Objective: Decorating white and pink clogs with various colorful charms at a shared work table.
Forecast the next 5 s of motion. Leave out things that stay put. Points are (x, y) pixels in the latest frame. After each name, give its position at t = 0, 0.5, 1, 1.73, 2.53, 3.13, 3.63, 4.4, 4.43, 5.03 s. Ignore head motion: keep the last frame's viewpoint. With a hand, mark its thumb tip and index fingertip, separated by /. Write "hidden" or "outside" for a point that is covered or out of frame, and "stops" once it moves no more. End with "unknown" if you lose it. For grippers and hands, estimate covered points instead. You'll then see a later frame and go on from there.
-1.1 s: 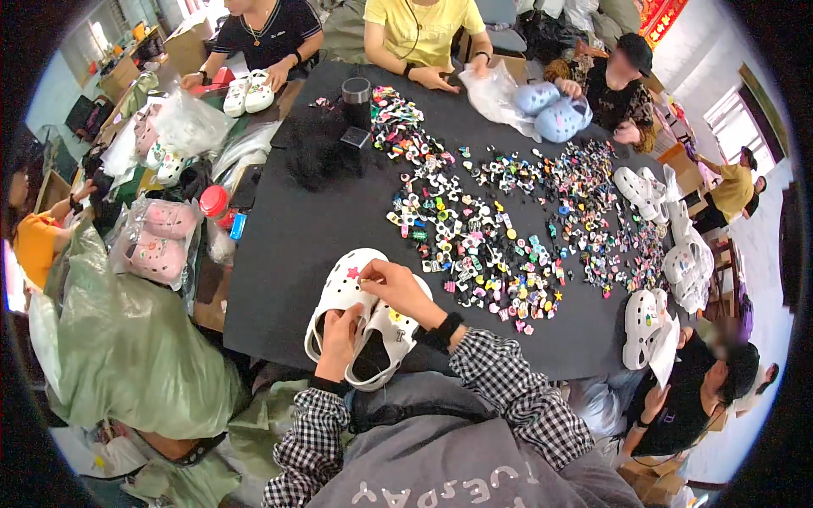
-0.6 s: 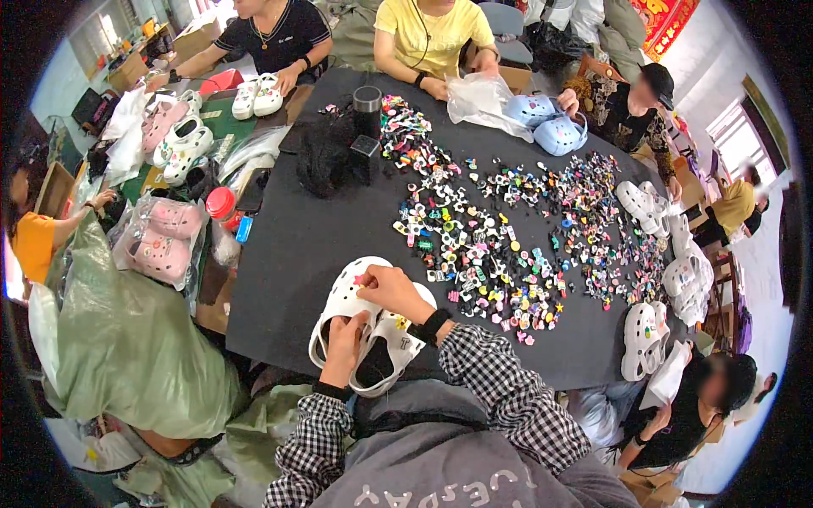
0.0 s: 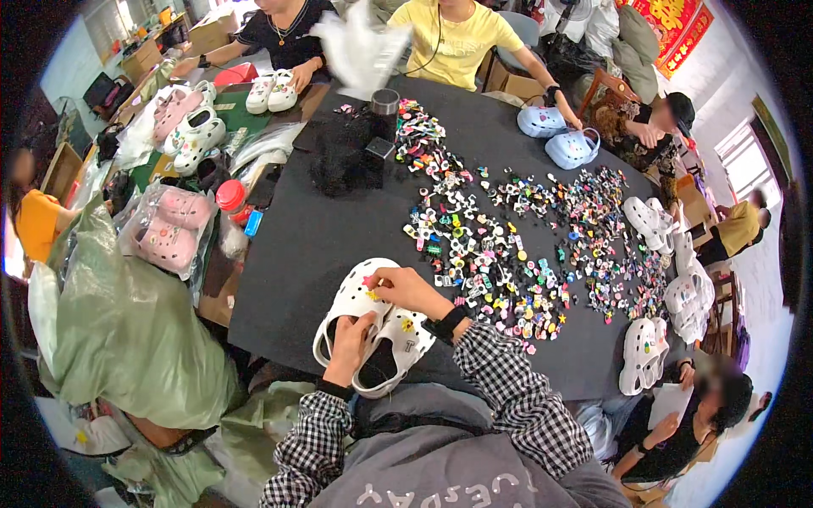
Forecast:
small yellow charm: (373, 296) (374, 288) hidden hidden hidden hidden (385, 289) (381, 299) (376, 298) (430, 289)
left hand: (371, 314)/(370, 300) (371, 315)/(370, 304) (356, 313)/(351, 314) (354, 311)/(350, 314) (351, 305)/(344, 309) (359, 305)/(357, 307) (371, 312)/(369, 302) (369, 312)/(370, 308) (367, 312)/(368, 307) (362, 307)/(359, 302)
right hand: (375, 291)/(375, 285) (375, 292)/(372, 282) (363, 290)/(365, 284) (367, 288)/(370, 282) (372, 293)/(370, 287) (374, 292)/(376, 282) (386, 292)/(387, 286) (380, 297)/(380, 290) (377, 298)/(377, 291) (436, 291)/(435, 285)

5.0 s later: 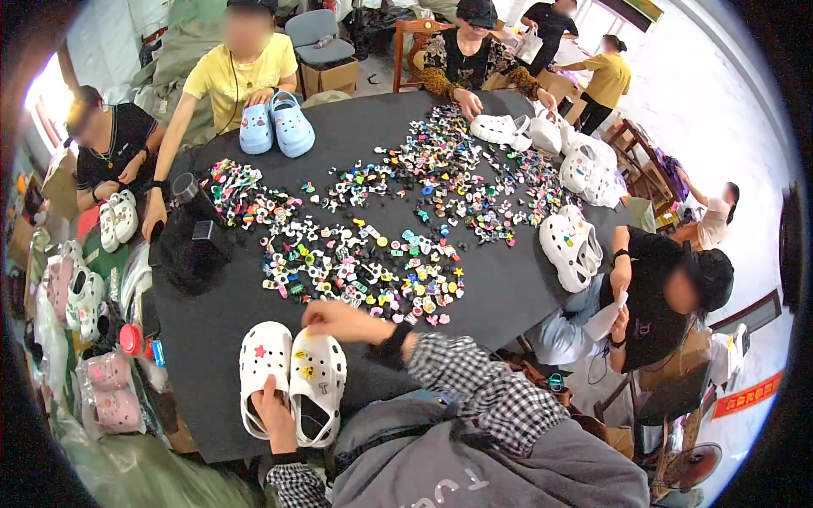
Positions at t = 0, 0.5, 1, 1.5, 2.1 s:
white clog with pink star charm: (264, 364) (262, 368) (259, 382) hidden hidden
small yellow charm: (306, 330) (414, 263) (439, 177) hidden hidden
left hand: (269, 377)/(266, 373) (264, 384)/(260, 382) (268, 412)/(261, 398) (269, 432)/(256, 428) (264, 407)/(263, 401)
right hand: (311, 329)/(309, 323) (421, 263)/(420, 260) (445, 178)/(442, 179) (431, 173)/(432, 172) (430, 166)/(431, 165)

